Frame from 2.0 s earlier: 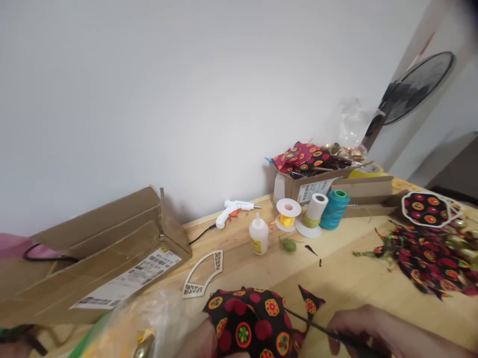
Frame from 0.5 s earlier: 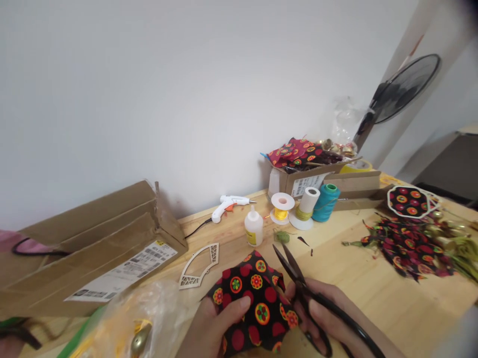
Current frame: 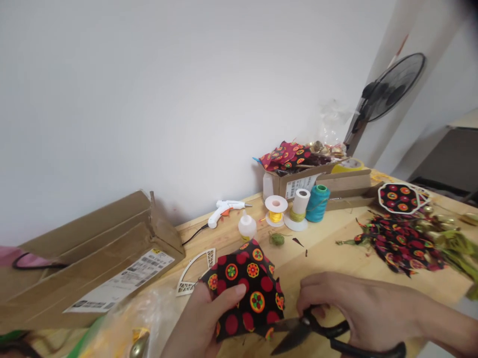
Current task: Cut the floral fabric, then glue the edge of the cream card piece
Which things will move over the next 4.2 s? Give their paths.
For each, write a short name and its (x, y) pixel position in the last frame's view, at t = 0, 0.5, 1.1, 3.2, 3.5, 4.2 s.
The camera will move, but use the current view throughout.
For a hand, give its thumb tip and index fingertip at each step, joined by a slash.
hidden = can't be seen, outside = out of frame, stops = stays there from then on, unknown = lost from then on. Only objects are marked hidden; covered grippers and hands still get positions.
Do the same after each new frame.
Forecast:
black floral fabric piece: (246, 293) (252, 296) (250, 297) (226, 326) (243, 323) (247, 319)
black scissors: (321, 330) (324, 328) (320, 329) (335, 265) stops
left hand: (247, 279)/(233, 256) (255, 284)/(251, 266) (253, 285)/(249, 266) unknown
right hand: outside/(301, 321) outside/(300, 326) outside/(323, 334) (264, 316)/(259, 292) (270, 300)/(261, 291) (282, 288)/(284, 300)

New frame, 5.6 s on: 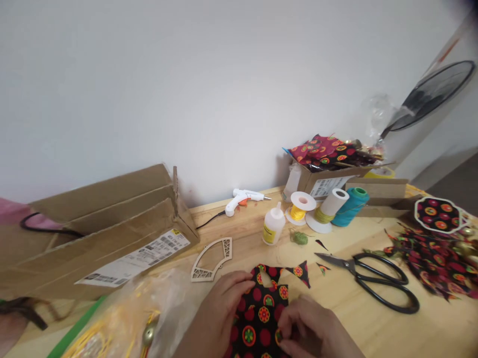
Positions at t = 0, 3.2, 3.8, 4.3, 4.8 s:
black floral fabric piece: (261, 316) (222, 311) stops
glue bottle with yellow label: (273, 226) (330, 224) (299, 235) stops
right hand: (284, 336)/(282, 328) (332, 194)/(304, 195) (282, 251)/(282, 242) (280, 249)/(289, 233) (283, 247)/(290, 225)

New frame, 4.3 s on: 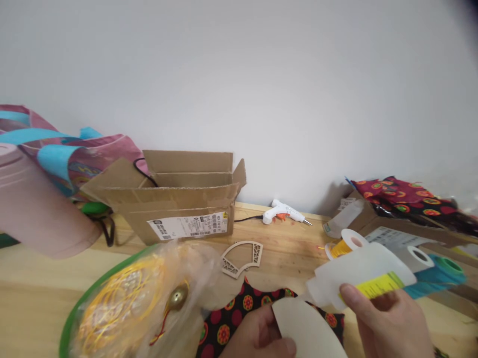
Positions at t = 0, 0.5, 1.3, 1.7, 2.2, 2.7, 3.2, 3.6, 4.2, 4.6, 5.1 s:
glue bottle with yellow label: (360, 275) (364, 273) (368, 280) (363, 280) (359, 288) (360, 297) (367, 301) (373, 294) (364, 296) (364, 303) (366, 311)
cream fan-shaped card piece: (308, 330) (314, 337) (314, 339) (315, 338) (320, 342) stops
left hand: (305, 343)/(308, 309) (310, 345)/(307, 315) (311, 344)/(310, 314) (309, 342)/(306, 312) (309, 341)/(311, 314) (314, 346)/(313, 313) (313, 346)/(312, 313) (311, 345)/(314, 317) (315, 349)/(314, 314) stops
right hand: (331, 280)/(340, 268) (340, 280)/(347, 259) (336, 291)/(345, 268) (330, 289)/(341, 272) (324, 293)/(337, 281) (323, 301)/(337, 286) (325, 307)/(340, 286) (335, 302)/(354, 278) (326, 300)/(342, 272) (322, 305)/(333, 277) (322, 309)/(332, 287)

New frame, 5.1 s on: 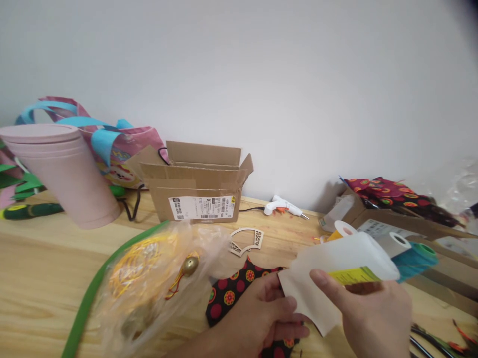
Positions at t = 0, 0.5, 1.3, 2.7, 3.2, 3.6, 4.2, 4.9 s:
glue bottle with yellow label: (347, 265) (345, 267) (350, 269) (352, 261) (377, 251) (362, 273) (347, 266) (352, 257)
cream fan-shaped card piece: (309, 297) (308, 297) (306, 294) (303, 284) (290, 262) (289, 266) (289, 272) (291, 271)
left hand: (305, 298)/(307, 280) (304, 298)/(307, 281) (299, 294)/(303, 278) (294, 284)/(298, 268) (285, 269)/(284, 268) (299, 276)/(296, 274) (297, 282)/(297, 283) (294, 278)/(296, 279)
right hand: (312, 264)/(321, 252) (313, 263)/(326, 266) (310, 261)/(326, 270) (316, 259)/(332, 264) (341, 246)/(350, 233) (313, 266)/(343, 271) (309, 256)/(329, 264) (313, 254)/(330, 244)

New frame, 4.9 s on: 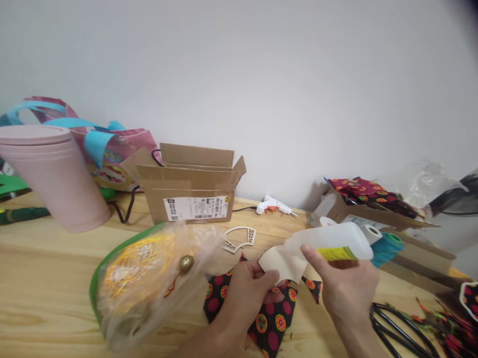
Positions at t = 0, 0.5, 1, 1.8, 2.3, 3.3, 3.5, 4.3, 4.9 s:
glue bottle with yellow label: (332, 246) (341, 242) (331, 246) (336, 243) (338, 245) (348, 243) (342, 243) (354, 245) (354, 243)
cream fan-shaped card piece: (282, 263) (285, 261) (285, 262) (283, 261) (283, 260) (284, 257) (282, 255) (281, 250) (281, 249)
left hand: (284, 269)/(287, 269) (286, 269)/(284, 271) (291, 273)/(288, 271) (288, 269)/(287, 269) (286, 268)/(286, 268) (288, 269)/(286, 267) (286, 268)/(284, 269) (286, 263)/(283, 264) (284, 260)/(284, 256)
right hand: (301, 244)/(315, 236) (310, 242)/(323, 229) (298, 245)/(313, 245) (303, 242)/(317, 238) (305, 241)/(318, 238) (310, 239)/(323, 237) (311, 239)/(324, 236) (317, 238)/(335, 238) (323, 234)/(338, 234)

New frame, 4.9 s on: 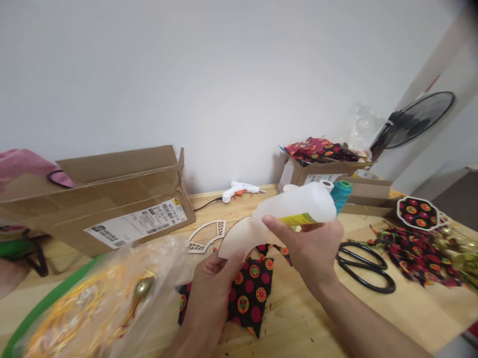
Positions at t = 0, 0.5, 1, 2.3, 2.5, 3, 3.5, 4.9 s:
glue bottle with yellow label: (297, 209) (310, 201) (299, 212) (325, 200) (313, 207) (304, 208) (305, 205) (308, 200)
cream fan-shaped card piece: (242, 237) (237, 231) (241, 239) (232, 232) (235, 235) (233, 238) stops
left hand: (245, 247)/(248, 242) (240, 244)/(243, 241) (247, 248)/(249, 240) (234, 244)/(229, 235) (237, 244)/(234, 235) (235, 246)/(232, 238) stops
right hand: (268, 211)/(284, 205) (279, 206)/(294, 201) (267, 215)/(284, 209) (288, 206)/(303, 194) (279, 212)/(295, 201) (273, 217)/(290, 214) (274, 217)/(289, 213) (279, 213)/(291, 206)

